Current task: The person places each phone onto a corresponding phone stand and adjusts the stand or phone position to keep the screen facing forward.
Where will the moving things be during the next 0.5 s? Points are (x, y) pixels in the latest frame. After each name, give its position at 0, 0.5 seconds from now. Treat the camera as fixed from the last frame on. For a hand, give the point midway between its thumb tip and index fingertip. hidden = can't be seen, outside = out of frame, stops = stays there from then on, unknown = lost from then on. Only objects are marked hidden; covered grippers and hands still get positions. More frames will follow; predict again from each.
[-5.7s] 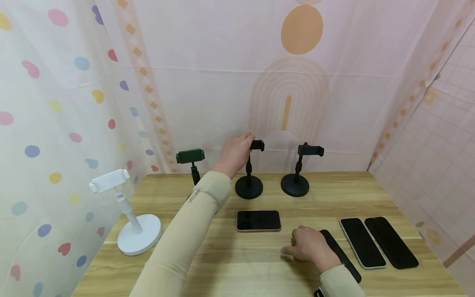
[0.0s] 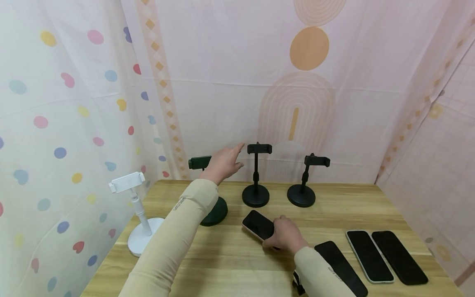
phone with pink edge: (260, 226) (259, 216)

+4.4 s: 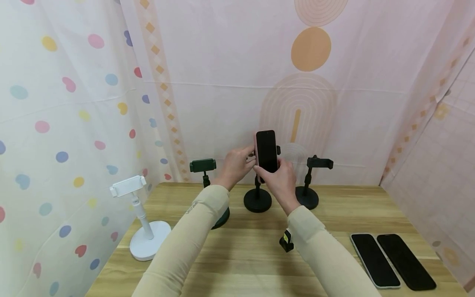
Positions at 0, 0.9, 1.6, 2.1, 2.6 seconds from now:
right hand: (252, 163) (255, 163) (254, 162) (254, 162) (261, 146)

